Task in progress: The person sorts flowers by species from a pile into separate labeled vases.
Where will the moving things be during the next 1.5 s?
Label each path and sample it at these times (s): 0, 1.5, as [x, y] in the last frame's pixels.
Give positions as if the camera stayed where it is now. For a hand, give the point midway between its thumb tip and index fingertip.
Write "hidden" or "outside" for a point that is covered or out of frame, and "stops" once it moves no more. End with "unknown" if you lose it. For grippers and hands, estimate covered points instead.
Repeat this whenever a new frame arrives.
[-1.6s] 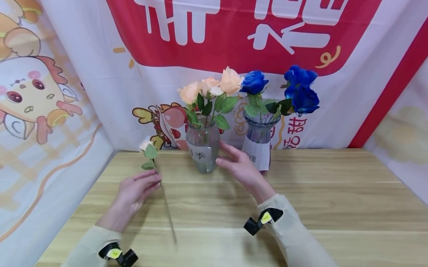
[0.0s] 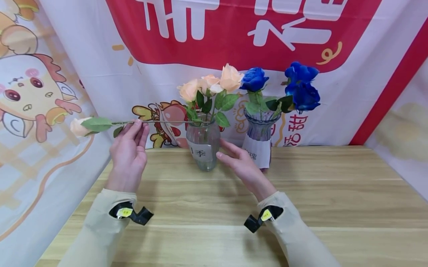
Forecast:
pale peach rose with long stem: [127, 122] [164, 100]
left hand: [136, 119] [176, 109]

